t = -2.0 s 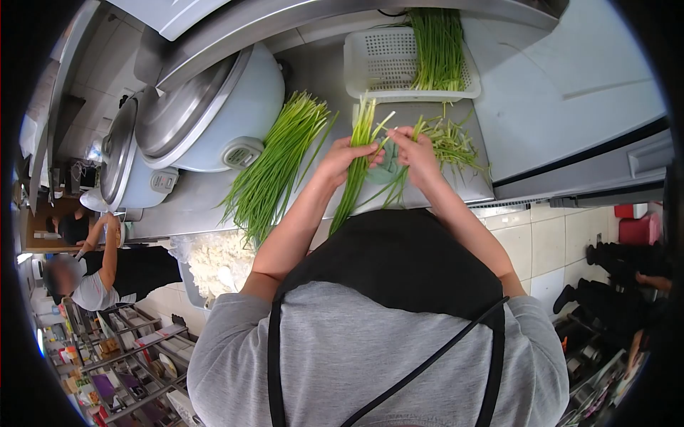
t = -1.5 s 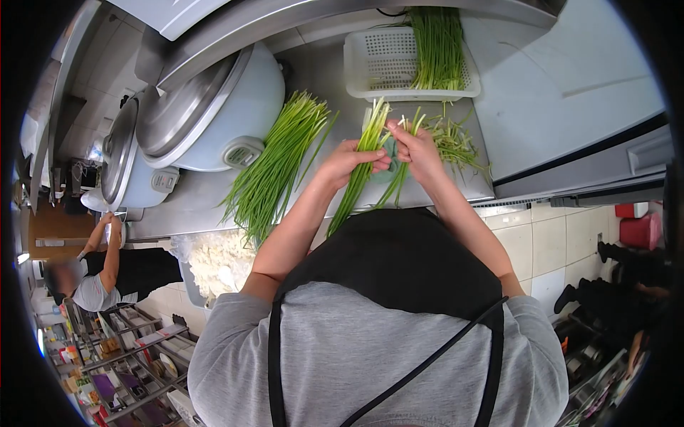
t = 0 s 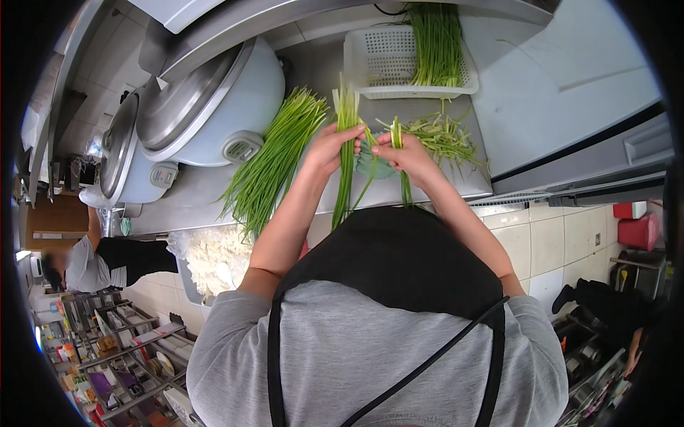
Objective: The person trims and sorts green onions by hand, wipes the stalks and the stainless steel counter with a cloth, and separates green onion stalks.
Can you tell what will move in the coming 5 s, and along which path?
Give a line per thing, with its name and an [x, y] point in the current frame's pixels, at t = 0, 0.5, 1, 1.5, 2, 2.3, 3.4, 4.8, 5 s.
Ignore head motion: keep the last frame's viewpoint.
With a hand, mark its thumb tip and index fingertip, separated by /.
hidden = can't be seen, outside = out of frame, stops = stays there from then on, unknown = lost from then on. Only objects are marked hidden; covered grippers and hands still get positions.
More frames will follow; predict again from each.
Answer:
bunch of green onions: [347, 152] [344, 146] [331, 157] [351, 161] [340, 159] [337, 155] [343, 154] [340, 150] [329, 151]
small bunch of green onions: [402, 162] [407, 161] [417, 155] [413, 158] [418, 160] [432, 158] [409, 157] [428, 155] [435, 154]
left hand: [361, 127]/[362, 127] [356, 120]/[355, 121] [357, 140]/[360, 137] [374, 147]/[374, 148] [362, 141]/[362, 141] [358, 135]/[360, 136] [365, 130]/[368, 133] [370, 134]/[368, 133] [360, 135]/[359, 133]
right hand: [376, 146]/[378, 146] [380, 143]/[381, 143] [404, 120]/[402, 121] [398, 129]/[397, 130] [395, 133]/[400, 134] [428, 115]/[427, 123] [398, 124]/[398, 130] [413, 129]/[411, 116] [425, 125]/[421, 112]

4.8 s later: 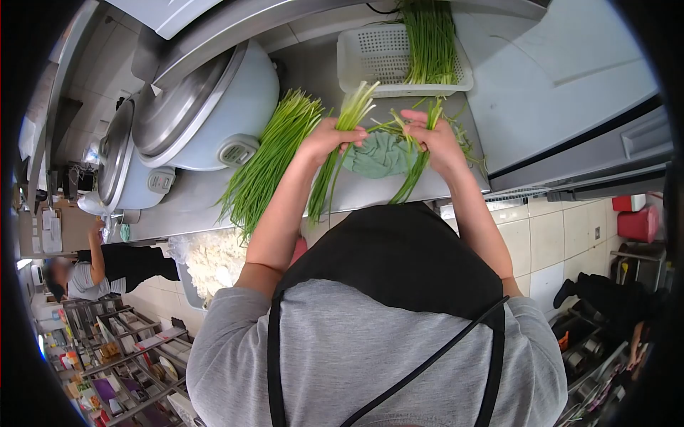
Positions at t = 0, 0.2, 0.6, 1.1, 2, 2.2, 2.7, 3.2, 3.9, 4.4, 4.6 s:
bunch of green onions: [335, 152] [324, 153] [318, 153] [347, 153] [360, 150] [361, 148] [348, 150] [349, 150] [335, 158] [346, 157] [335, 154]
small bunch of green onions: [423, 154] [430, 152] [436, 151] [414, 150] [414, 148] [413, 148] [410, 145] [406, 150] [424, 147] [433, 153] [440, 150]
left hand: [364, 134]/[362, 133] [354, 135]/[353, 134] [347, 137]/[345, 137] [376, 137]/[375, 136] [386, 137]/[388, 136] [385, 133]/[388, 136] [370, 131]/[374, 133] [374, 136]/[376, 138] [357, 141]/[360, 145] [368, 144]/[369, 145] [356, 135]/[356, 136]
right hand: [407, 128]/[405, 115] [419, 124]/[415, 110] [431, 118]/[429, 106] [397, 122]/[392, 126] [410, 106]/[406, 114] [400, 115]/[401, 120] [416, 104]/[408, 110] [383, 123]/[385, 121] [424, 102]/[423, 103] [412, 113]/[415, 113] [418, 111]/[425, 116]

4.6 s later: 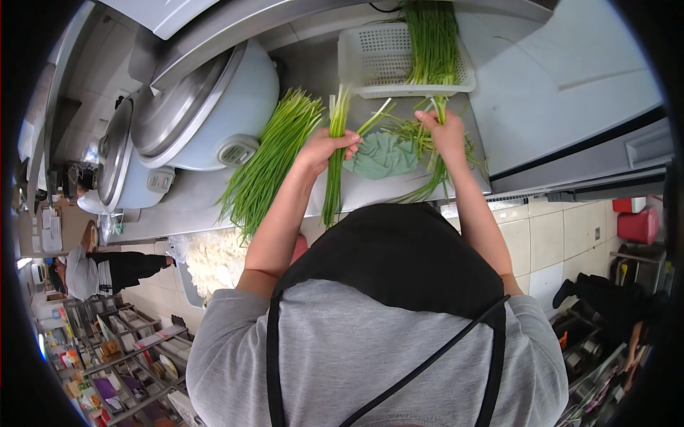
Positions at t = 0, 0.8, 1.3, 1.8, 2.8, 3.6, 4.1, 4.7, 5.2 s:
bunch of green onions: [336, 156] [360, 156] [357, 154] [362, 154] [351, 159] [348, 155] [335, 153] [348, 153] [364, 157]
small bunch of green onions: [441, 153] [405, 154] [410, 154] [412, 155] [416, 149] [415, 151] [438, 152] [417, 147] [408, 153]
left hand: [357, 137]/[357, 138] [381, 142]/[386, 147] [372, 132]/[379, 139] [381, 134]/[385, 139] [373, 146]/[370, 142] [372, 145]/[371, 139] [359, 140]/[357, 139] [373, 139]/[373, 139] [384, 140]/[386, 142]
right hand: [420, 113]/[427, 117] [381, 128]/[383, 127] [389, 122]/[392, 122] [392, 123]/[394, 125] [413, 107]/[409, 110] [397, 119]/[398, 122] [421, 114]/[427, 123] [415, 110]/[402, 107] [386, 127]/[388, 126]

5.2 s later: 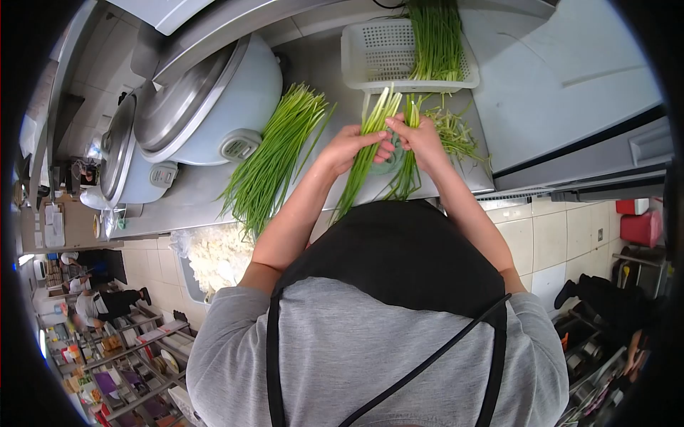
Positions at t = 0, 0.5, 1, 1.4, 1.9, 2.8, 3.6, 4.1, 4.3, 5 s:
bunch of green onions: [366, 152] [353, 153] [343, 155] [356, 150] [360, 148] [350, 153] [341, 149] [365, 151] stops
small bunch of green onions: [410, 147] [420, 148] [439, 146] [422, 146] [414, 144] [421, 144] [441, 147] [416, 145] [418, 143] [412, 146]
left hand: [386, 134]/[389, 137] [372, 135]/[375, 137] [362, 138]/[364, 142] [375, 131]/[379, 138] [378, 131]/[382, 132] [369, 134]/[371, 139] [364, 132]/[363, 135] [387, 133]/[388, 136] [379, 128]/[381, 132] [385, 130]/[386, 134]
right hand: [389, 121]/[391, 120] [398, 119]/[401, 123] [430, 103]/[430, 108] [402, 116]/[403, 115] [394, 113]/[394, 118] [411, 107]/[412, 107] [421, 109]/[432, 111] [402, 111]/[402, 116] [410, 105]/[409, 110] [394, 117]/[399, 120]

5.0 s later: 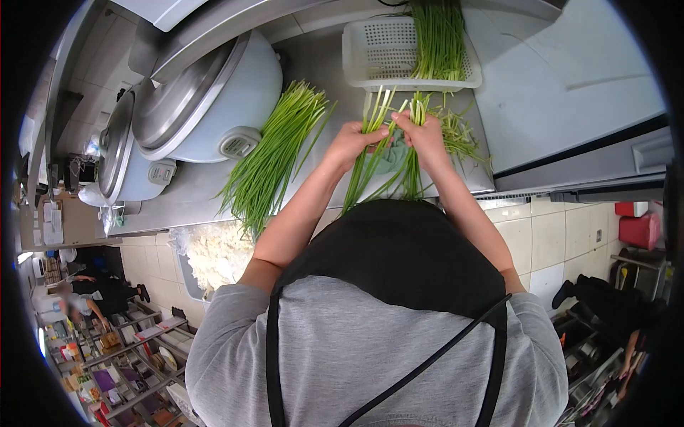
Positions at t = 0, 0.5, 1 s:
bunch of green onions: [364, 148] [370, 151] [349, 157]
left hand: [386, 129]/[387, 133] [391, 135]/[393, 136] [373, 137]/[374, 139]
right hand: [396, 116]/[401, 120] [397, 116]/[401, 122] [415, 112]/[414, 114]

